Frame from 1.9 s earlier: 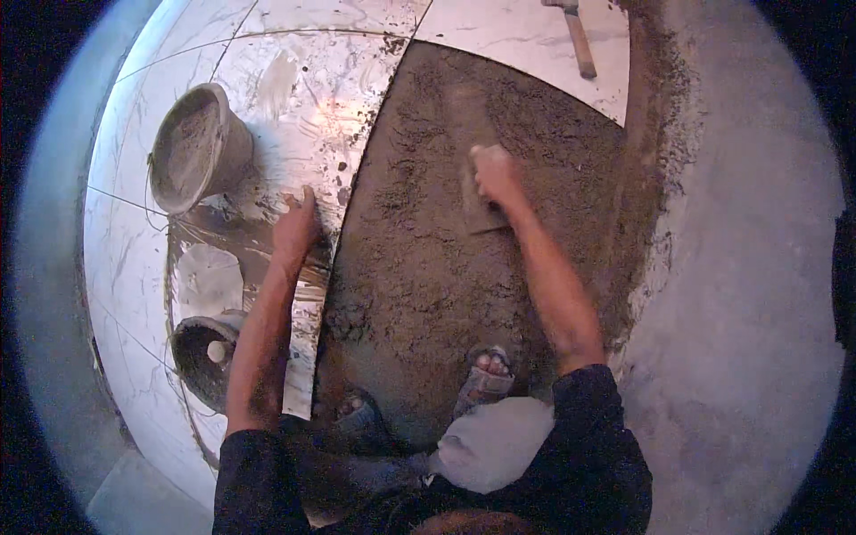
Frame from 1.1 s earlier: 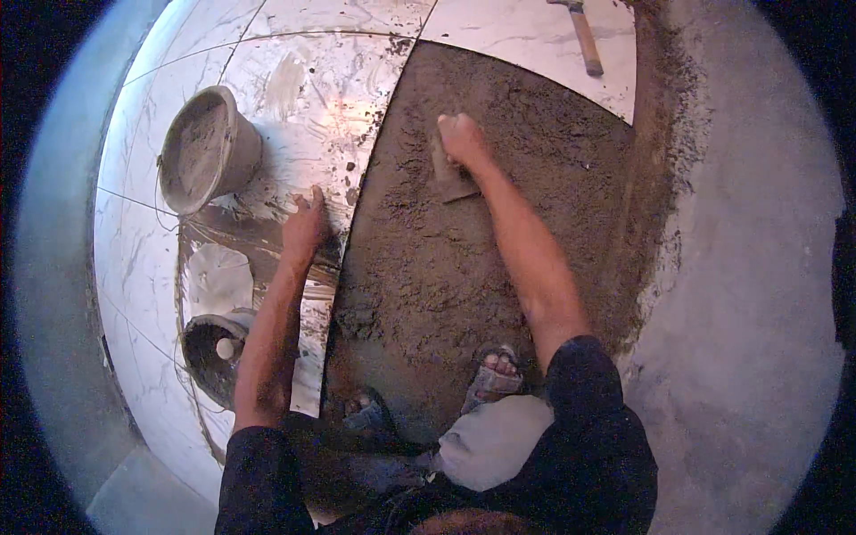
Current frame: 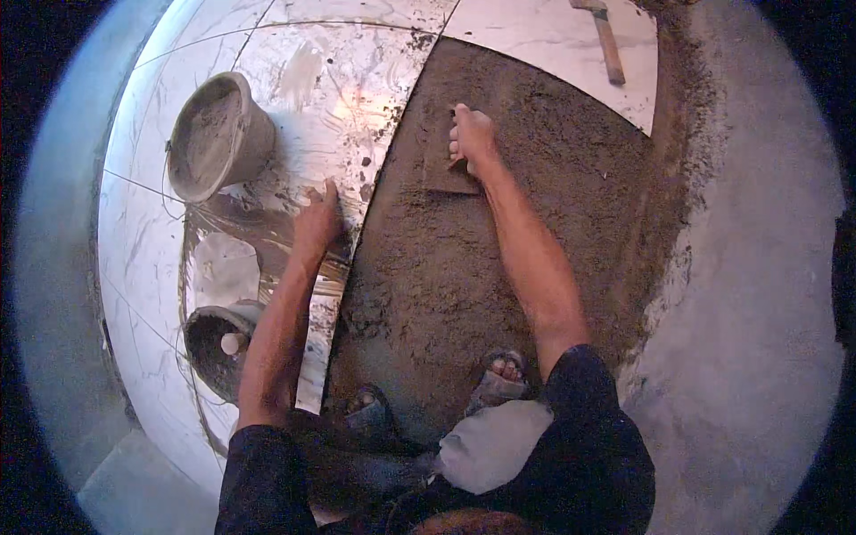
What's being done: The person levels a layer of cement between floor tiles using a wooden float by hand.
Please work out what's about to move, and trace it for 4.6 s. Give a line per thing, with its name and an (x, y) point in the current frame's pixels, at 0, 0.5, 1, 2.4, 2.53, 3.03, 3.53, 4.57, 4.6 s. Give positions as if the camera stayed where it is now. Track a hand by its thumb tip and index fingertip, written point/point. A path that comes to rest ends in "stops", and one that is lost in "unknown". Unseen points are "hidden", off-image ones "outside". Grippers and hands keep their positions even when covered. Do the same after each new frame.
wooden float: (455, 131) (504, 159) (571, 173) (616, 198) (617, 193) (599, 176) (616, 192) (578, 171) (580, 165)
right hand: (460, 103)/(454, 118) (516, 140)/(513, 153) (579, 160)/(583, 170) (630, 178)/(621, 189) (635, 175)/(624, 184) (609, 157)/(601, 168) (629, 174)/(622, 184) (589, 154)/(583, 165) (587, 152)/(581, 164)

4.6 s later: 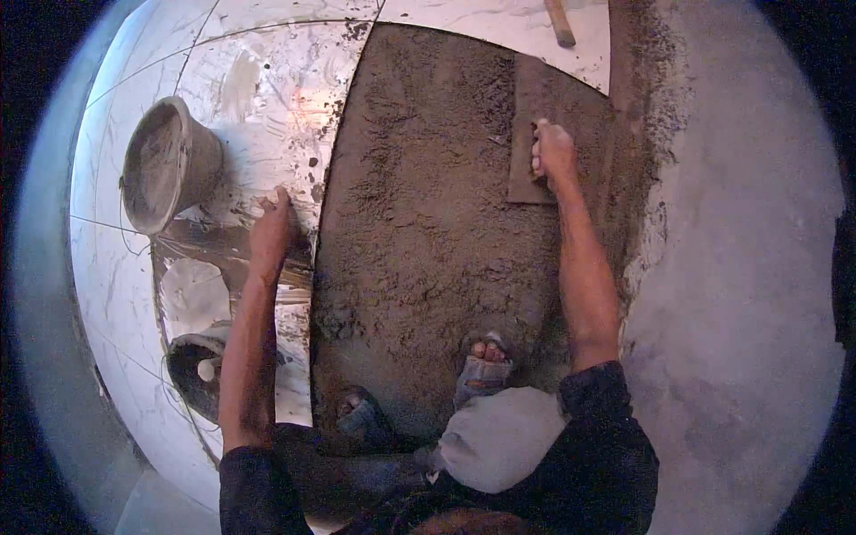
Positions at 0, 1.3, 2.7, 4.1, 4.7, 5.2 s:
wooden float: (535, 132) (570, 185) (497, 215) (472, 155) (467, 159) (461, 163)
right hand: (542, 118)/(537, 131) (575, 162)/(577, 163) (512, 202)/(523, 199) (478, 159)/(490, 154) (478, 172)/(484, 169) (471, 172)/(484, 168)

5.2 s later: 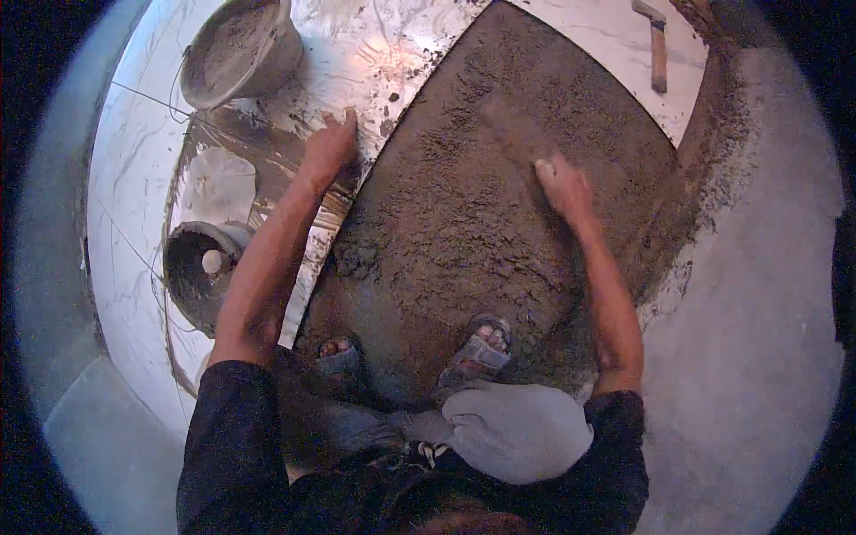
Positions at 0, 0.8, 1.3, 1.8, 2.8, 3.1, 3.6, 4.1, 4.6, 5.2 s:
wooden float: (530, 154) (519, 184) (520, 142) (507, 164) (597, 198) (597, 203) (644, 209) (610, 240) (618, 188) (626, 221)
right hand: (537, 165)/(548, 166) (538, 181)/(554, 186) (529, 134)/(543, 132) (513, 161)/(529, 159) (604, 208)/(610, 212) (598, 220)/(605, 215) (649, 196)/(651, 202) (617, 225)/(620, 228) (624, 179)/(628, 181) (629, 207)/(632, 218)

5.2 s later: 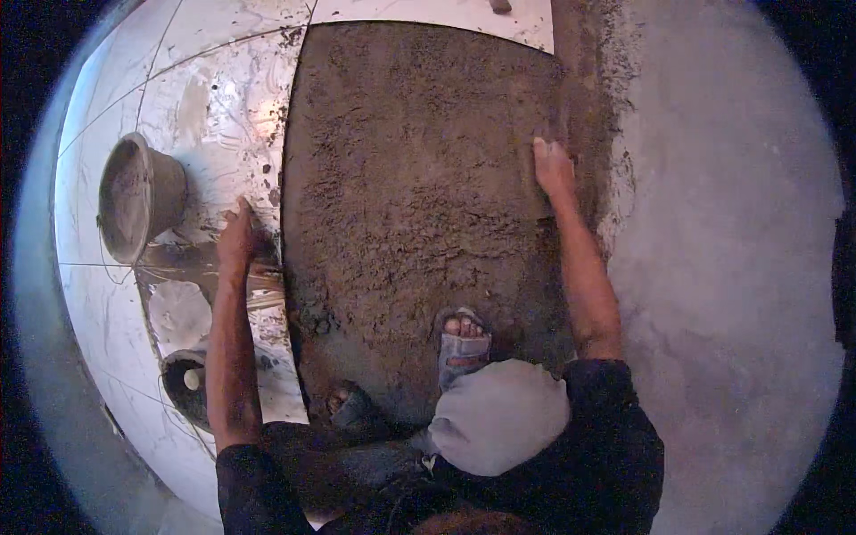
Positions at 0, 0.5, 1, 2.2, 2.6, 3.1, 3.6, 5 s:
wooden float: (538, 150) (530, 126) (452, 132) (502, 109) (501, 154) (477, 114) (486, 86) (481, 107)
right hand: (531, 136)/(544, 144) (522, 111)/(529, 122) (461, 133)/(474, 137) (503, 101)/(501, 112) (498, 151)/(499, 156) (481, 100)/(481, 108) (489, 77)/(486, 84) (489, 89)/(490, 100)

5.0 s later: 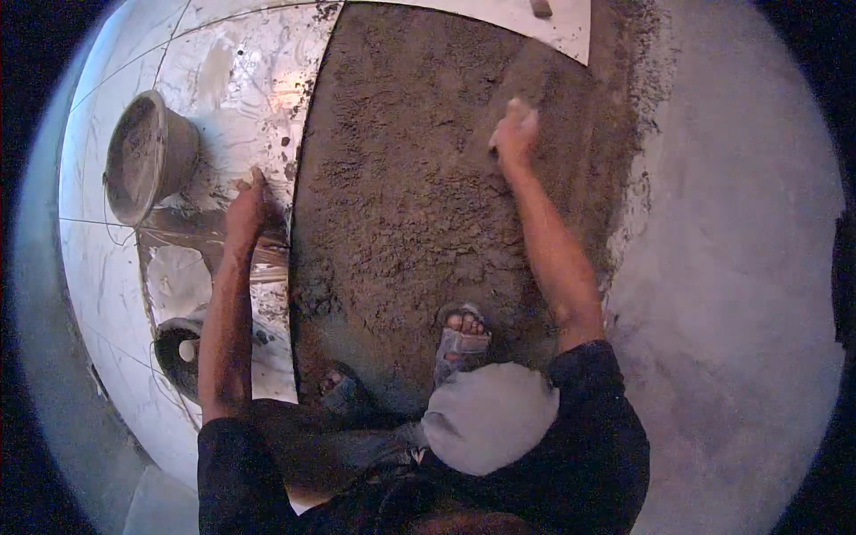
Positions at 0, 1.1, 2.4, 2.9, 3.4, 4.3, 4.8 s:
wooden float: (515, 107) (551, 158) (519, 165) (511, 232) (488, 263) (464, 310) (417, 476)
left hand: (265, 192)/(257, 161) (262, 192)/(256, 160) (274, 184)/(268, 155) (299, 178)/(281, 149) (386, 124)/(366, 76) (439, 444)/(412, 380) (485, 493)/(482, 467)
right hand: (526, 90)/(525, 101) (548, 155)/(545, 164) (526, 177)/(541, 171) (502, 227)/(516, 219) (480, 247)/(499, 231) (462, 286)/(465, 283) (438, 447)/(441, 440)

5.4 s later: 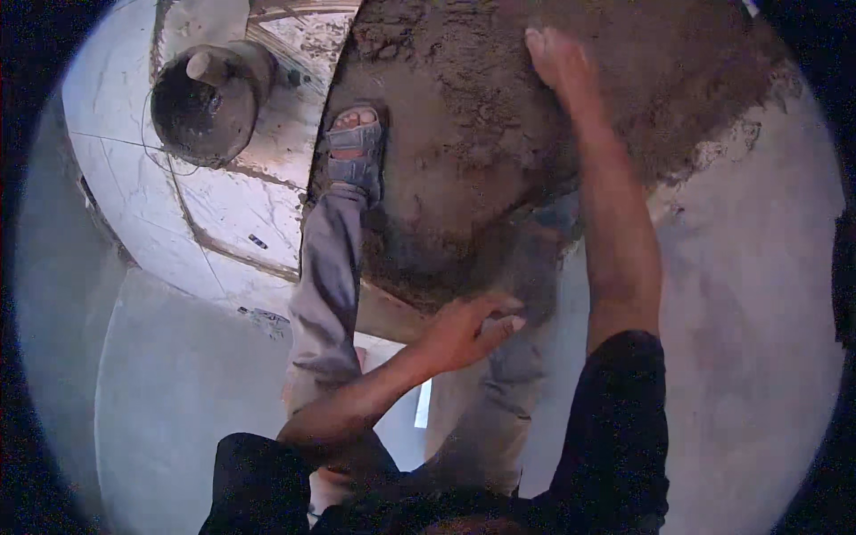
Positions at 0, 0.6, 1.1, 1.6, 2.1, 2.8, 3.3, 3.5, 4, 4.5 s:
wooden float: (538, 47) (532, 125) (475, 208) (558, 111) (438, 281) (484, 76) (443, 253) (553, 119) (598, 113) (577, 98)
right hand: (538, 33)/(547, 30) (524, 131)/(532, 130) (512, 212)/(511, 205) (552, 105)/(555, 100) (460, 257)/(464, 251) (491, 73)/(498, 65) (463, 236)/(468, 228) (555, 142)/(560, 146) (603, 110)/(605, 109) (586, 86)/(592, 89)

